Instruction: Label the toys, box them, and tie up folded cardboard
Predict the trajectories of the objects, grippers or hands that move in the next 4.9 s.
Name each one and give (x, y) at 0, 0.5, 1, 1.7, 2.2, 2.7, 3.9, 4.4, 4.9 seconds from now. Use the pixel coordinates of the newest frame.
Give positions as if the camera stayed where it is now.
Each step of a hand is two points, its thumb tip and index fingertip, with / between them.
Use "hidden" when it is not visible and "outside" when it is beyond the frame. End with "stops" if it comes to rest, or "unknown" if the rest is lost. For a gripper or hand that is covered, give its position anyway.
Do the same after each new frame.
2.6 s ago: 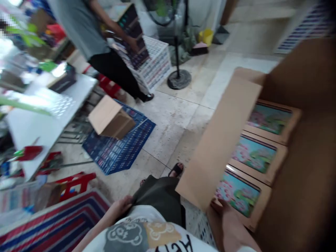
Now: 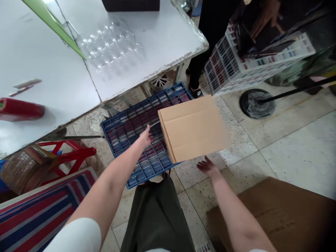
stack of folded brown cardboard: (193, 130) (193, 130) (201, 129) (205, 143) (198, 167) outside hidden outside outside
thin white strap: (154, 125) (160, 90) (185, 89) (180, 108) (164, 121) outside hidden outside outside
left hand: (149, 125)/(151, 129) (167, 97)/(169, 99) (186, 103)/(184, 107) (186, 121)/(186, 121) (169, 136)/(174, 135) outside/(7, 217) unknown
right hand: (206, 156)/(207, 157) (198, 153)/(199, 154) unknown

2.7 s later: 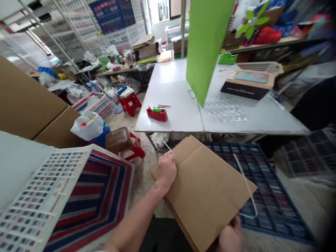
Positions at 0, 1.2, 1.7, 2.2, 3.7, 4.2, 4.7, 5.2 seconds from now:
stack of folded brown cardboard: (204, 193) (123, 67) (154, 77) (156, 79) (152, 75) (153, 75) (152, 73) (152, 72)
thin white strap: (168, 147) (94, 51) (167, 63) (169, 68) (155, 68) stops
left hand: (174, 156)/(178, 158) (101, 55)/(106, 60) (148, 64)/(150, 68) (151, 64)/(151, 69) (150, 68)/(151, 71) (151, 69)/(153, 71) (153, 66)/(152, 68) (153, 65)/(152, 66)
right hand: (215, 212)/(220, 206) (134, 74)/(136, 75) (159, 77)/(161, 79) (162, 80)/(164, 82) (154, 67)/(153, 69) stops

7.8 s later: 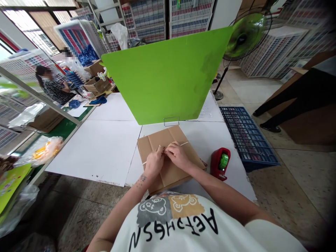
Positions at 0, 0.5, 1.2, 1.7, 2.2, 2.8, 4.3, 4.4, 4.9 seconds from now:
left hand: (161, 154)/(166, 149) (164, 150)/(162, 149) (159, 149)/(157, 151) (157, 149)/(157, 151) (157, 150)/(157, 152) (158, 150)/(156, 152) (161, 152)/(161, 154) (161, 152)/(160, 154) (161, 150)/(159, 151)
right hand: (165, 151)/(166, 155) (165, 151)/(165, 155) (166, 157)/(169, 160) (163, 152)/(163, 156) (162, 147)/(163, 149) (164, 156)/(164, 159) (161, 161)/(169, 160) (157, 164)/(165, 160) (165, 159)/(167, 160)

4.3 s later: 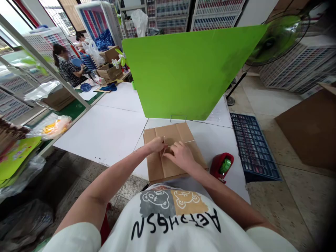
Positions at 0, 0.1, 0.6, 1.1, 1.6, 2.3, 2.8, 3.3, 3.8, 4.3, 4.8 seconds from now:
right hand: (164, 154)/(172, 154) (161, 156)/(169, 154) (168, 152)/(169, 154) (164, 145)/(170, 146) (165, 145)/(168, 146) (165, 145)/(165, 147) (166, 145)/(165, 142) (168, 145)/(167, 148) (171, 145)/(170, 148) (170, 142)/(172, 143) (165, 139)/(161, 139)

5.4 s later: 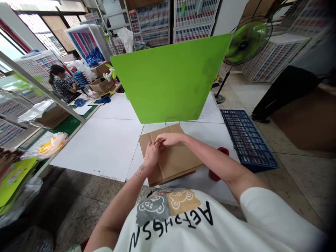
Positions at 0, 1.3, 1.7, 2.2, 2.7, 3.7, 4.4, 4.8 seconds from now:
thin white strap: (161, 145) (161, 146) (163, 146) (165, 147) (168, 147) (168, 148) (167, 148) (164, 148)
piece of clear tape: hidden hidden hidden hidden hidden (217, 178) (163, 152) (162, 150)
right hand: (163, 146)/(156, 145) (164, 144)/(163, 145) (166, 146)/(165, 148) (166, 147)/(166, 149) (174, 148)/(171, 147) (217, 177)/(218, 181) (164, 152)/(167, 155) (162, 148)/(166, 151)

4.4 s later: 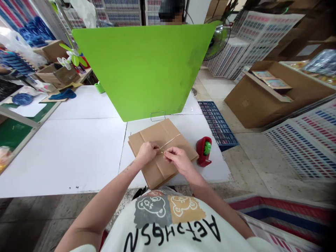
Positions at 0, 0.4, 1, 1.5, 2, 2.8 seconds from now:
piece of clear tape: (162, 153) (159, 150) stops
left hand: (158, 149)/(160, 150) (158, 148)/(160, 150) (157, 150)/(160, 152) (158, 146)/(156, 152) (158, 148)/(156, 151) (155, 149)/(160, 141)
right hand: (165, 152)/(166, 155) (159, 148)/(163, 150) (159, 149)/(162, 149) (159, 149)/(161, 149) (160, 151)/(161, 145) (161, 149)/(161, 149)

